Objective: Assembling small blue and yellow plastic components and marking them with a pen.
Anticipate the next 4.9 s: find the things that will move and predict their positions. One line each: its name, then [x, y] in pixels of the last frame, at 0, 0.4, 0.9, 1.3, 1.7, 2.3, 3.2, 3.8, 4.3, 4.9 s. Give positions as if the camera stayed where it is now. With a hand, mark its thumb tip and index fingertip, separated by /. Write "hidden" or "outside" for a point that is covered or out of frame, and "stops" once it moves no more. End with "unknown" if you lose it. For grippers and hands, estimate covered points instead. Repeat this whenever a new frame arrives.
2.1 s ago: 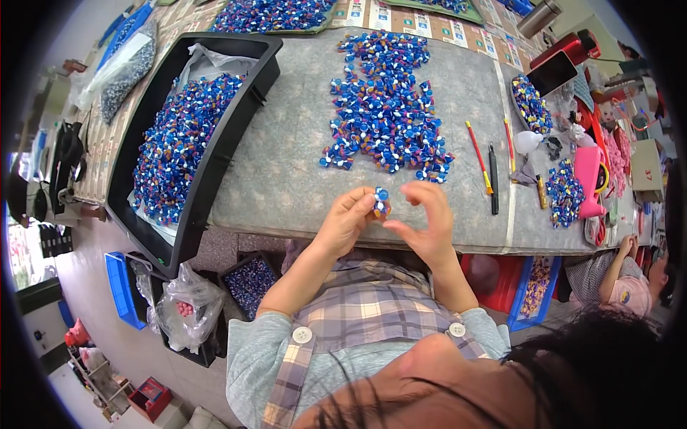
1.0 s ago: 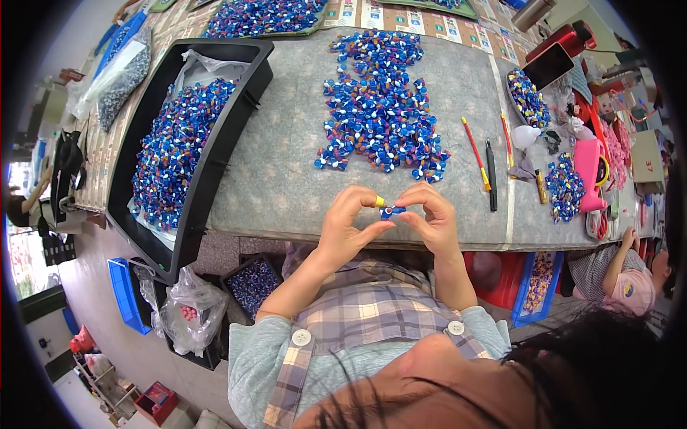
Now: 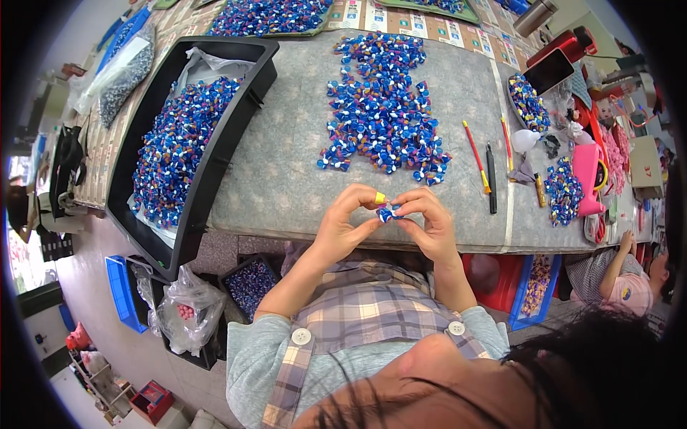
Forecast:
black pen-shaped craft knife: [492, 179] [492, 179] [492, 179] [492, 179] [497, 170] [433, 224] [460, 216] stops
small blue plastic figurine: [388, 213] [388, 215] [391, 215] [358, 195] [382, 213] [391, 228] [395, 233] stops
left hand: [383, 223]/[380, 203] [392, 230]/[381, 206] [387, 219]/[385, 210] [347, 186]/[358, 183] [388, 216]/[398, 196] [397, 234]/[404, 224] [395, 238]/[405, 232] stops
right hand: [397, 222]/[398, 212] [399, 219]/[395, 210] [402, 222]/[401, 209] [465, 172]/[471, 165] [492, 156]/[501, 154] [433, 224]/[413, 206] [404, 245]/[423, 232] [404, 244]/[425, 234] stops

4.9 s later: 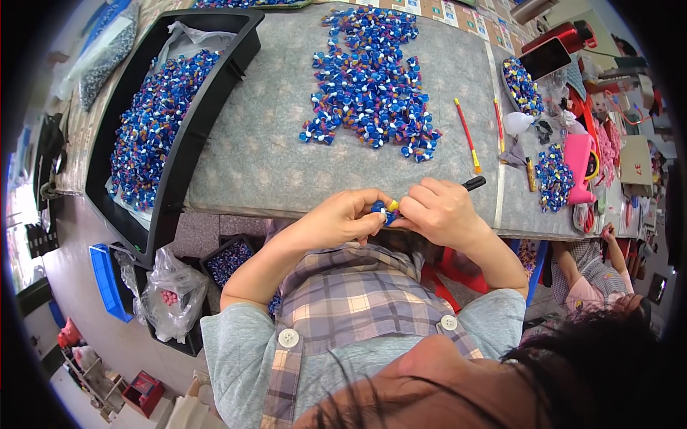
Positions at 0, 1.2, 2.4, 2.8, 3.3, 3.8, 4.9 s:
black pen-shaped craft knife: [464, 188] hidden [451, 219] [452, 219] [450, 218] [453, 219] [492, 138]
red and yellow paintbrush: [468, 135] [468, 135] [468, 135] [468, 135] [468, 135] [468, 135] [575, 129]
small blue plastic figurine: [384, 212] [385, 195] [379, 207] [379, 206] [378, 207] [380, 206] [342, 169]
left hand: [385, 218]/[395, 212] [376, 199]/[387, 181] [383, 223]/[371, 191] [384, 223]/[373, 193] [385, 223]/[371, 193] [385, 222]/[375, 193] [346, 179]/[347, 152]
right hand: [394, 224]/[418, 212] [397, 207]/[398, 188] [390, 202]/[384, 183] [391, 202]/[384, 185] [391, 201]/[384, 187] [396, 200]/[387, 185] [572, 121]/[569, 125]

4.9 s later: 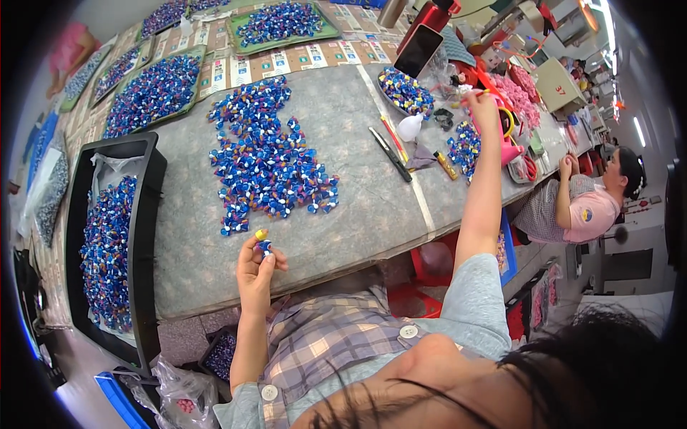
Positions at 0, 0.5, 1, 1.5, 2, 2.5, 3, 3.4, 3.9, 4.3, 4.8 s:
red and yellow paintbrush: [472, 98] [439, 115] [331, 226] [327, 226] [338, 252] [371, 182] stops
small blue plastic figurine: [264, 248] [287, 239] [292, 243] [296, 245] [301, 245] [268, 246] [285, 271] stops
small blue plastic figurine: hidden hidden hidden hidden [328, 204] [328, 204] [320, 230] [307, 251] stops
left hand: [271, 255]/[263, 231] [292, 247]/[283, 217] [296, 255]/[288, 223] [296, 253]/[290, 224] [299, 255]/[298, 228] [265, 245]/[268, 226] [275, 248]/[291, 246] [301, 257]/[317, 257] [316, 272]/[309, 262] [313, 266]/[299, 253] [312, 267]/[298, 253]
right hand: [465, 92]/[466, 98] [453, 112]/[438, 116] [308, 233]/[315, 234] [306, 230]/[311, 229] [320, 246]/[324, 244] [378, 187]/[376, 177] [319, 240]/[321, 215] [311, 266]/[311, 225] [316, 260]/[313, 244] [320, 253]/[317, 245] [317, 250]/[312, 244]

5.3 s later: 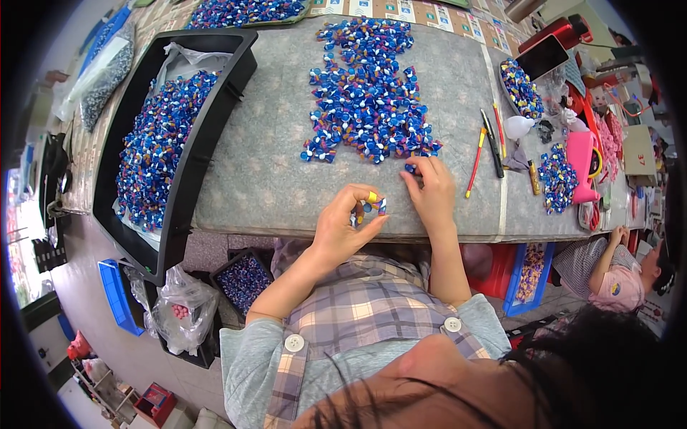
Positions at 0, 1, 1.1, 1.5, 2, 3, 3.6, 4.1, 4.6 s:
black pen-shaped craft knife: [494, 145] [491, 138] [491, 138] [442, 200] [408, 214] stops
small blue plastic figurine: [379, 206] [359, 203] [360, 206] [361, 203] [364, 206] stops
left hand: [382, 217]/[373, 200] [369, 212]/[362, 194] [372, 213]/[364, 195] [370, 216]/[369, 196] [371, 219]/[372, 182] [375, 220]/[372, 181] [373, 217]/[370, 179] stops
right hand: [407, 172]/[412, 162] [496, 146]/[498, 137] [493, 145]/[496, 133] [441, 198]/[434, 175] [415, 219]/[401, 196] [416, 215]/[402, 197] [409, 218]/[401, 197] stops

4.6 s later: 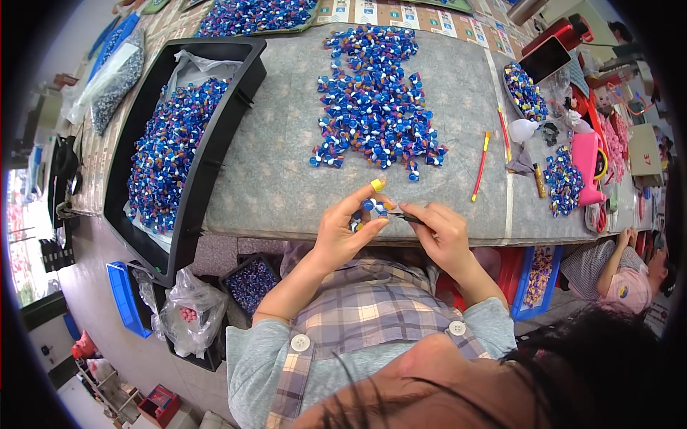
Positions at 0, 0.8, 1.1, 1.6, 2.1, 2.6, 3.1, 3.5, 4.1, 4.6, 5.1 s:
black pen-shaped craft knife: [414, 219] [422, 217] [496, 157] [503, 154] stops
small blue plastic figurine: [375, 208] [375, 207] [356, 192] [349, 206] hidden hidden hidden hidden hidden hidden hidden
small blue plastic figurine: [412, 173] [412, 173] [412, 173] [416, 173] [405, 214] [396, 209] [397, 212] [393, 213] [359, 199] hidden hidden
small blue plastic figurine: hidden hidden hidden hidden [436, 160] [436, 160] [436, 160] [436, 160] [435, 160] [404, 222] [401, 210]
left hand: [382, 220]/[380, 179] [382, 220]/[380, 181] [367, 206]/[363, 168] [349, 185]/[357, 176] [389, 213]/[399, 214] [389, 218]/[390, 212] [394, 227]/[387, 208] [394, 227]/[386, 207] [346, 188]/[358, 181] [389, 211]/[403, 225] [394, 222]/[395, 213]
right hand: [416, 225]/[407, 204] [425, 220]/[416, 201] [491, 162]/[497, 144] [411, 180]/[420, 167] [414, 212]/[406, 199] [397, 229]/[401, 197] [403, 218]/[404, 203] [404, 213]/[402, 204] [442, 167]/[446, 157] [415, 218]/[409, 210] [403, 228]/[406, 197]

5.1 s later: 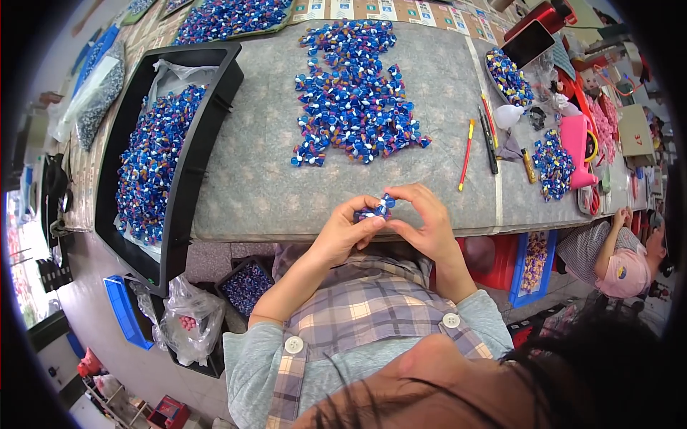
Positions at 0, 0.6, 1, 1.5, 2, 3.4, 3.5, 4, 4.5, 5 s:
small blue plastic figurine: [384, 205] [388, 208] [380, 208] [327, 198] hidden hidden hidden hidden hidden hidden
small blue plastic figurine: hidden hidden hidden [369, 160] [397, 182] [379, 205] [379, 204] [377, 206] [372, 208] [371, 208]
left hand: [379, 217]/[380, 208] [382, 222]/[374, 202] [377, 219]/[370, 199] [309, 181]/[325, 180] [350, 193]/[359, 209] [377, 220]/[370, 206] [378, 220]/[370, 202] [376, 219]/[368, 197] [375, 221]/[364, 199] [373, 220]/[361, 198]
right hand: [389, 223]/[390, 191] [396, 211]/[395, 200] [390, 206]/[387, 198] [368, 163]/[373, 154] [388, 186]/[393, 177] [385, 212]/[383, 192] [386, 211]/[384, 194] [388, 206]/[381, 196] [384, 198]/[378, 192] [381, 204]/[376, 199]

